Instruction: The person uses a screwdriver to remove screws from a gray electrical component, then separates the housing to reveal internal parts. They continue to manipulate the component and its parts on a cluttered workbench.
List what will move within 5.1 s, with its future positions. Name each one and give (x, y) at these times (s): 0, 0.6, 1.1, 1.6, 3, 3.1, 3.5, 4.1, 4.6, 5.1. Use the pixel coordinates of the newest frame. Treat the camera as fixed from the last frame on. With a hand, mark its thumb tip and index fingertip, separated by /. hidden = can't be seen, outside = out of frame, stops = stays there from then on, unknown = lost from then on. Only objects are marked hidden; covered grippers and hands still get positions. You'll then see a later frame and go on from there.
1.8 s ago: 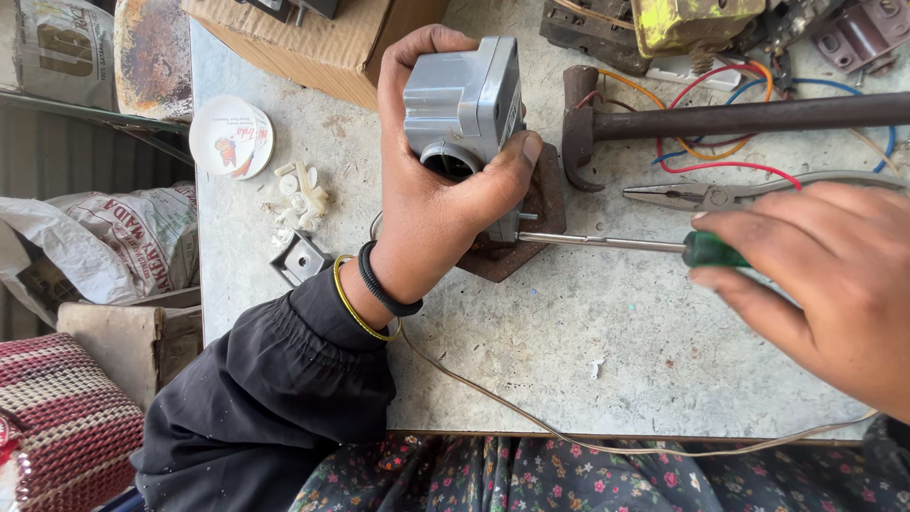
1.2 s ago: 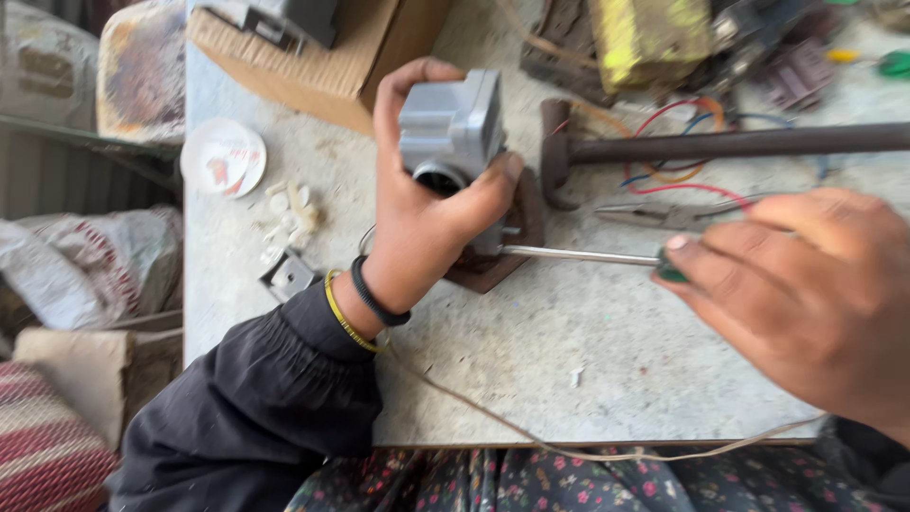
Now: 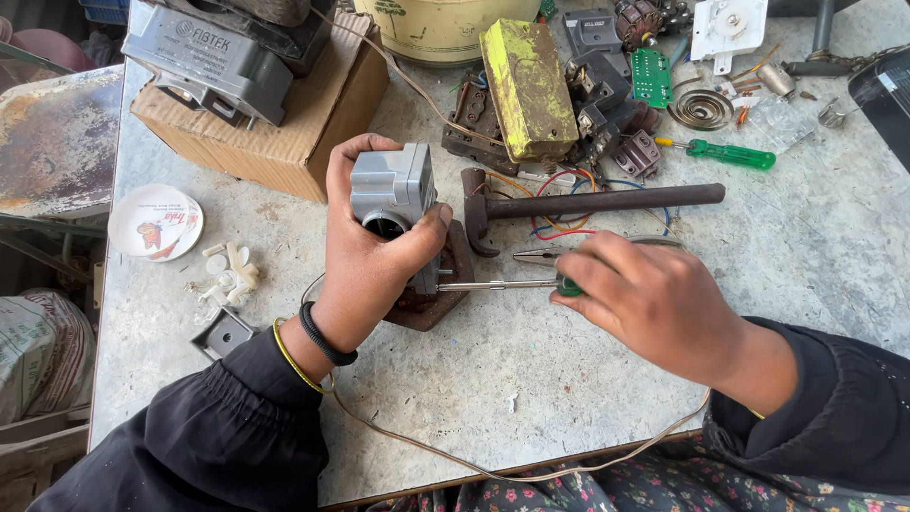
long screwdriver with dark green handle: (540, 284) (544, 279) (544, 280) (544, 283) (556, 297) (548, 293) (547, 306) (547, 302) (542, 298) (541, 299)
right hand: (567, 309)/(570, 268) (563, 306)/(581, 252) (573, 304)/(572, 260) (567, 308)/(572, 267) (573, 314)/(561, 289) (565, 320)/(548, 287) (563, 336)/(539, 299) (564, 334)/(549, 295) (569, 339)/(528, 283) (573, 328)/(531, 273)

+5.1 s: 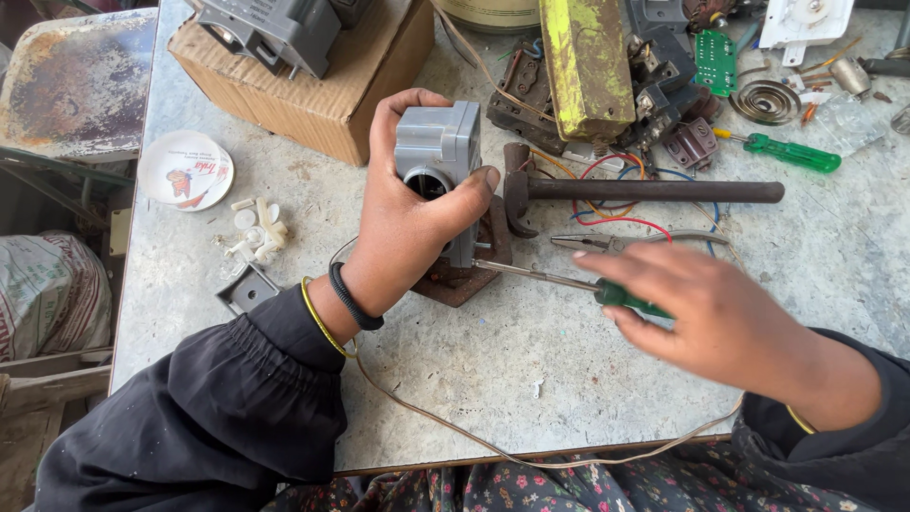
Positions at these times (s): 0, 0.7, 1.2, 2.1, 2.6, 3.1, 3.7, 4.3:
right hand: (610, 318)/(574, 256) (616, 309)/(635, 266) (619, 305)/(633, 270) (615, 304)/(627, 262) (619, 317)/(633, 275) (606, 317)/(621, 274) (616, 324)/(621, 285) (614, 328)/(624, 286)

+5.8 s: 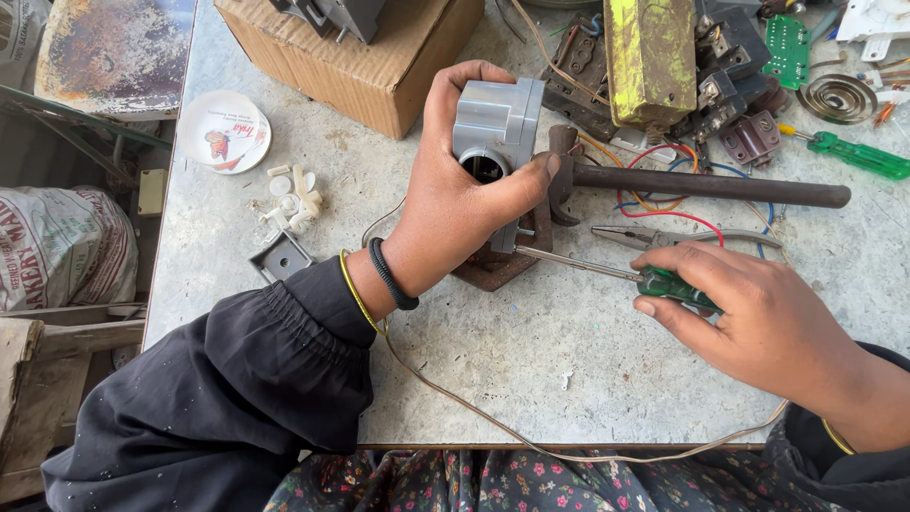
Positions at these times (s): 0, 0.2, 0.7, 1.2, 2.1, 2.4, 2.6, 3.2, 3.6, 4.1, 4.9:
long screwdriver with dark green handle: (626, 274) (630, 273) (633, 271) (632, 270) (634, 272) (632, 262) (635, 265) (624, 253) (623, 252) (624, 258) (631, 262)
left hand: (549, 169)/(501, 83) (550, 170)/(504, 80) (548, 168)/(503, 81) (551, 169)/(504, 79) (547, 171)/(504, 85) (549, 162)/(506, 82) (544, 158)/(499, 82) (537, 152)/(493, 80) (534, 163)/(490, 85) (539, 158)/(487, 83) (554, 159)/(501, 70)
right hand: (641, 311)/(654, 264) (659, 306)/(646, 261) (660, 307)/(680, 268) (652, 308)/(675, 264) (657, 307)/(678, 260) (668, 289)/(681, 250) (668, 299)/(680, 251) (644, 286)/(656, 235) (645, 280)/(658, 236) (648, 292)/(660, 250) (652, 291)/(646, 248)

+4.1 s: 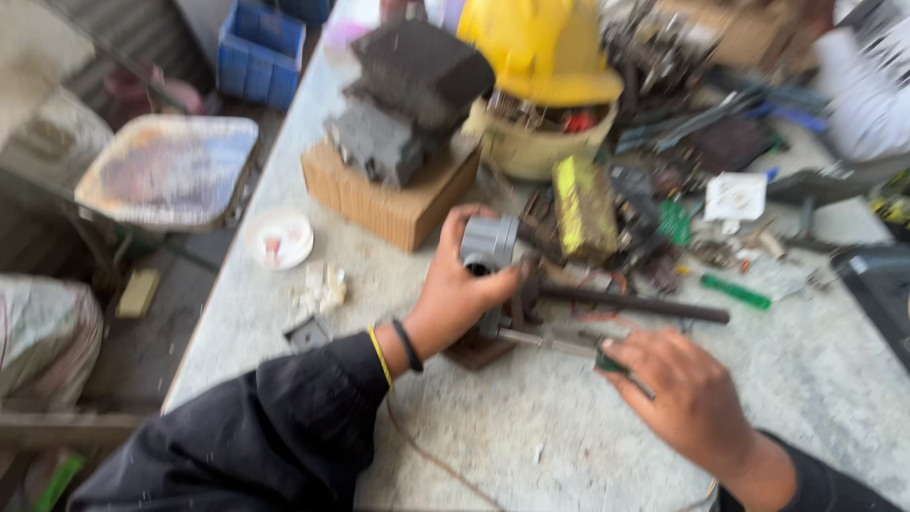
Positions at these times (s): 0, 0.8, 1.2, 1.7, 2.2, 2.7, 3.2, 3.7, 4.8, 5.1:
gray electrical component housing: (489, 262) (504, 252) (506, 257) (546, 268) (545, 274) (501, 256) stops
long screwdriver with dark green handle: (586, 351) (591, 356) (594, 348) (621, 347) (613, 357) (596, 368) (594, 372) (593, 371) (593, 363) (601, 354)
left hand: (525, 269)/(493, 218) (536, 269)/(503, 211) (537, 273)/(506, 213) (546, 296)/(543, 237) (544, 308)/(562, 244) (533, 268)/(511, 212) (524, 257)/(507, 208) (524, 258)/(508, 209) (536, 266)/(511, 213) (537, 267)/(511, 213)
right hand: (605, 380)/(611, 344) (608, 381)/(601, 344) (610, 372)/(599, 344) (626, 368)/(621, 342) (629, 387)/(625, 357) (615, 395)/(602, 361) (626, 404)/(603, 367) (620, 400)/(602, 367) (626, 370)/(598, 346) (630, 385)/(625, 345)

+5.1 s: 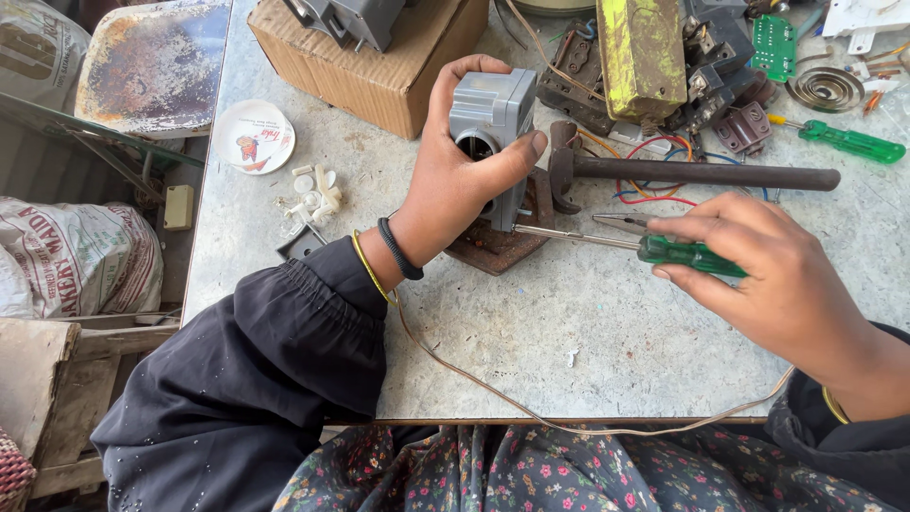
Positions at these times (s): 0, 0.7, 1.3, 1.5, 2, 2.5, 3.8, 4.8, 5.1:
long screwdriver with dark green handle: (630, 246) (616, 248) (617, 245) (625, 241) (627, 238) (623, 243) (610, 248) stops
right hand: (666, 279)/(661, 232) (642, 283)/(653, 246) (645, 269)/(649, 236) (653, 270)/(667, 234) (657, 266)/(668, 231) (649, 273)/(662, 230) (623, 283)/(637, 239) (646, 270)/(647, 235) (637, 267)/(645, 233)

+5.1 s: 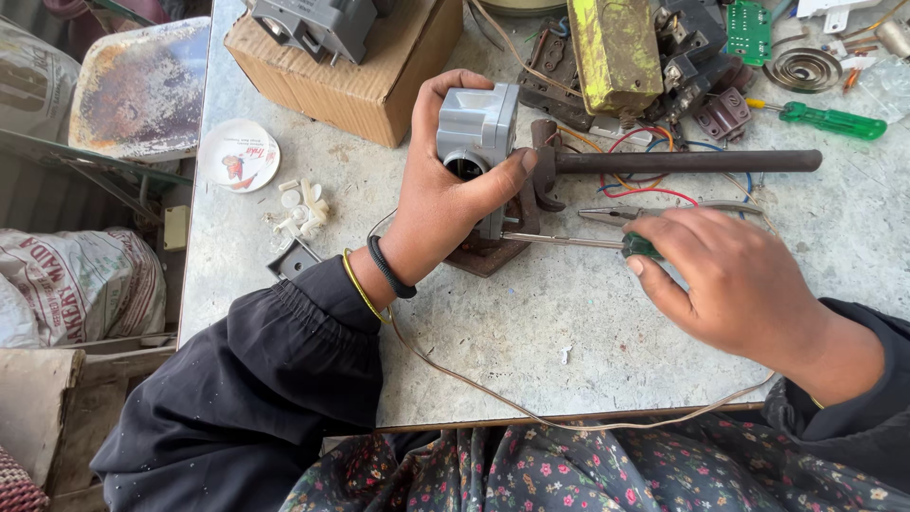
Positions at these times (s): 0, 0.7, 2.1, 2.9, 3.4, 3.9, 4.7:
left hand: (526, 164)/(482, 92) (530, 168)/(485, 94) (522, 168)/(483, 94) (528, 163)/(484, 97) (528, 163)/(484, 91) (471, 116)/(457, 79) (488, 134)/(474, 83)
right hand: (633, 263)/(638, 228) (634, 272)/(635, 236) (632, 281)/(640, 251) (649, 267)/(644, 237) (631, 267)/(643, 230) (639, 265)/(629, 241) (645, 272)/(634, 248)

